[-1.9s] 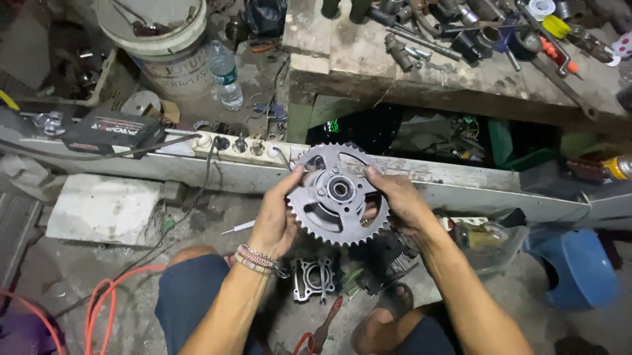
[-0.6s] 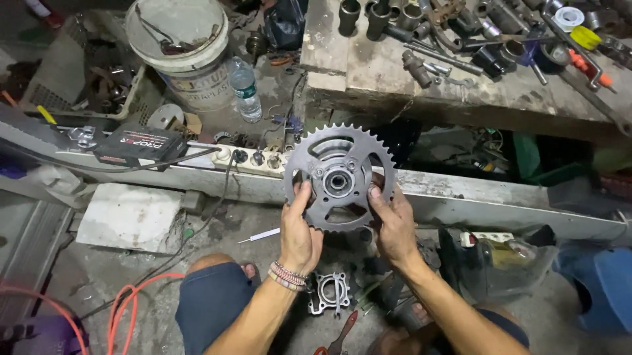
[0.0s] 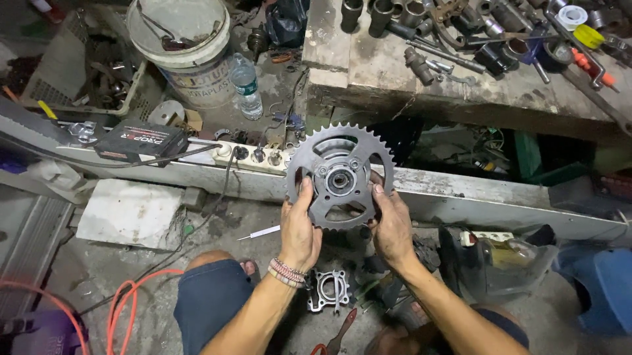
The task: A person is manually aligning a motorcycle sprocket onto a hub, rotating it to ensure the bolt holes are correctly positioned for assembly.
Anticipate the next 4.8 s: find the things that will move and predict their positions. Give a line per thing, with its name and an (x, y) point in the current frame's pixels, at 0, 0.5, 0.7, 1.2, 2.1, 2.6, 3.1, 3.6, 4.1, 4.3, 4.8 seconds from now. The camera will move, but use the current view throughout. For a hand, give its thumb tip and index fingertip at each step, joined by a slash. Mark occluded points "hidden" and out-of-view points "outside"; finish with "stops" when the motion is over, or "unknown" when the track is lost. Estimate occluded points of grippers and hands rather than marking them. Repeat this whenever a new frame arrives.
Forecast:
silver motorcycle sprocket with hub: (340, 177) (327, 176) (321, 172) (321, 171) (328, 173) (342, 183) (357, 189) (345, 186) (356, 186) (366, 180) (351, 181)
left hand: (304, 185)/(305, 178) (301, 171)/(306, 168) (291, 168)/(300, 169) (294, 174)/(298, 177) (300, 178)/(306, 170) (314, 177)/(314, 175) (329, 180)/(331, 177) (322, 178)/(324, 176) (339, 190)/(330, 180) (367, 211)/(352, 182) (352, 212)/(352, 210)
right hand: (378, 183)/(369, 180) (374, 184)/(360, 184) (406, 147)/(404, 146) (469, 110)/(466, 88) (488, 71)/(473, 64) (383, 205)/(378, 189) (384, 204)/(379, 193) (388, 201)/(380, 202) (367, 213)/(370, 196) (383, 209)/(382, 190) (363, 217)/(385, 192)

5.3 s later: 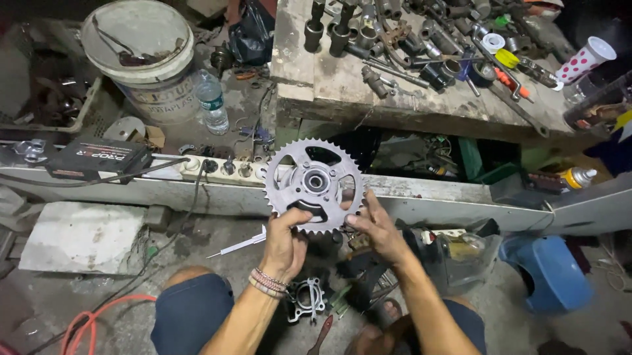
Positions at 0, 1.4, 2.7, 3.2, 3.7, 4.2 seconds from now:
silver motorcycle sprocket with hub: (315, 184) (325, 191) (347, 230) (357, 261) (329, 206) (319, 197)
short silver bolt: (387, 82) (396, 165) hidden hidden hidden hidden
left hand: (322, 203)/(307, 193) (311, 194)/(310, 193) (291, 201)/(336, 208) (329, 229)/(344, 226) (288, 202)/(300, 205) (278, 197)/(290, 190)
right hand: (338, 217)/(343, 188) (409, 152)/(401, 140) (363, 207)/(362, 203) (365, 228)/(362, 213) (366, 207)/(364, 195) (352, 195)/(347, 200)

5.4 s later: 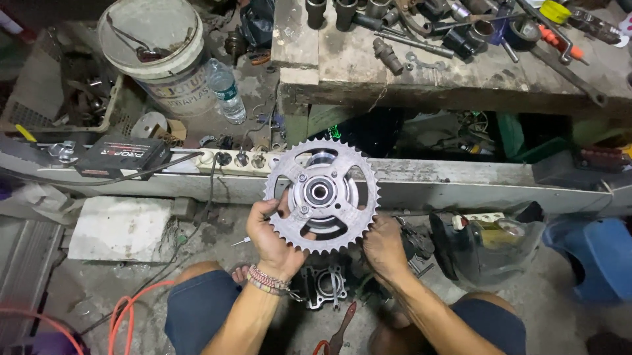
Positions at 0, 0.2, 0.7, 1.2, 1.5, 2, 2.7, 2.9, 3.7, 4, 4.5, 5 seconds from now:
silver motorcycle sprocket with hub: (321, 194) (320, 193) (325, 192) (331, 194) (331, 194) (321, 191) (317, 190) (315, 187) (330, 193) (331, 194) (331, 194) (345, 217)
small metal lock plate: (426, 64) (426, 64) (426, 64) (426, 64) (426, 64) (426, 64) (426, 64) (426, 64) (426, 64) (432, 66) (416, 112) (388, 194)
left hand: (274, 196)/(293, 183) (271, 195)/(293, 178) (290, 197)/(305, 179) (299, 209)/(312, 183) (301, 210)/(311, 188) (294, 207)/(303, 183) (282, 209)/(292, 184) (276, 200)/(287, 184) (276, 189)/(297, 177) (277, 189)/(299, 177) (276, 191)/(299, 179) (285, 201)/(309, 188)
right hand: (359, 210)/(360, 213) (356, 212)/(358, 213) (359, 219)/(364, 221) (368, 233)/(348, 219) (366, 234)/(350, 217) (362, 240)/(361, 193) (363, 232)/(366, 181) (369, 193)/(370, 174) (438, 67)/(433, 53) (445, 73)/(444, 57) (469, 47)/(472, 40) (415, 190)/(412, 182)

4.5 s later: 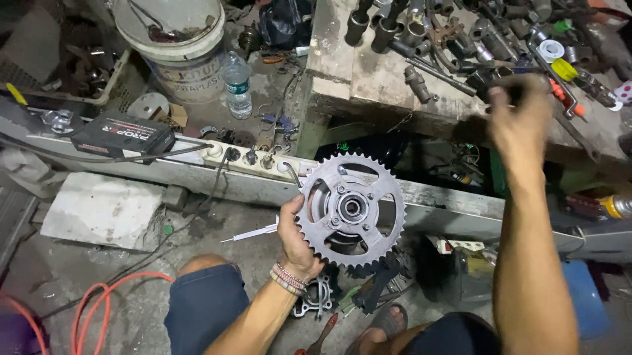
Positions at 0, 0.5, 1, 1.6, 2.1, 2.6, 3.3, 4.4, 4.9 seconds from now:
silver motorcycle sprocket with hub: (351, 208) (361, 232) (363, 229) (355, 225) stops
small metal lock plate: (448, 143) (430, 221) (416, 224) (393, 225) (384, 232) stops
left hand: (296, 198)/(320, 189) (303, 208)/(328, 198) (315, 200)/(331, 206) (308, 200)/(323, 203) (316, 197)/(331, 204) (320, 194)/(332, 206) (308, 202)/(325, 199) (302, 208)/(318, 204) (304, 206)/(325, 204)
right hand: (497, 90)/(501, 83) (444, 218)/(440, 210) (415, 228)/(419, 206) (395, 233)/(402, 202) (387, 232)/(388, 208) (390, 228)/(391, 205) (373, 254)/(382, 203) (368, 259)/(380, 206) (370, 261)/(386, 207)

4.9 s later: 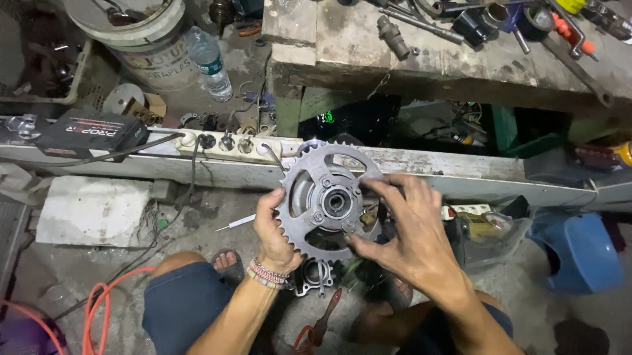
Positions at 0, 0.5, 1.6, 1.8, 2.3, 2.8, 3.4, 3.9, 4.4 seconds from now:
left hand: (278, 190)/(301, 185) (271, 190)/(286, 186) (273, 189)/(290, 186) (280, 176)/(296, 187) (284, 184)/(302, 188) stops
right hand: (349, 243)/(363, 183) (339, 236)/(352, 193) (343, 234)/(345, 213) (341, 235)/(346, 215) (352, 206)/(363, 187) (357, 211)/(358, 188) (355, 212)/(359, 188) (361, 199)/(352, 180) (364, 203)/(357, 186)

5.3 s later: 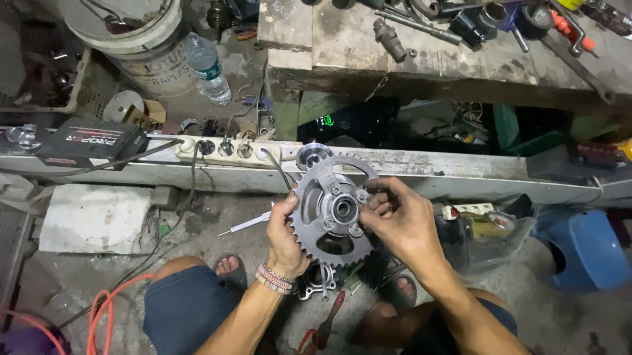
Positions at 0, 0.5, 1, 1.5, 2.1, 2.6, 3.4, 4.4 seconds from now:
silver motorcycle sprocket with hub: (342, 208) (342, 210) (346, 213) (337, 204) (334, 204) (337, 206) (337, 206) (323, 213)
small metal lock plate: (359, 213) (360, 215) (364, 217) (357, 207) (357, 205) (357, 207) (359, 210) (352, 224)
left hand: (296, 192)/(310, 181) (296, 193)/(308, 180) (308, 196)/(310, 180) (295, 190)/(300, 172) (291, 193)/(297, 177) (294, 191)/(302, 176) (297, 187)/(303, 172) (268, 195)/(282, 195)
right hand: (355, 214)/(365, 192) (357, 213)/(363, 195) (365, 213)/(369, 193) (351, 225)/(366, 181) (367, 210)/(367, 200) (363, 212)/(360, 193) (365, 213)/(359, 188) (356, 236)/(355, 200)

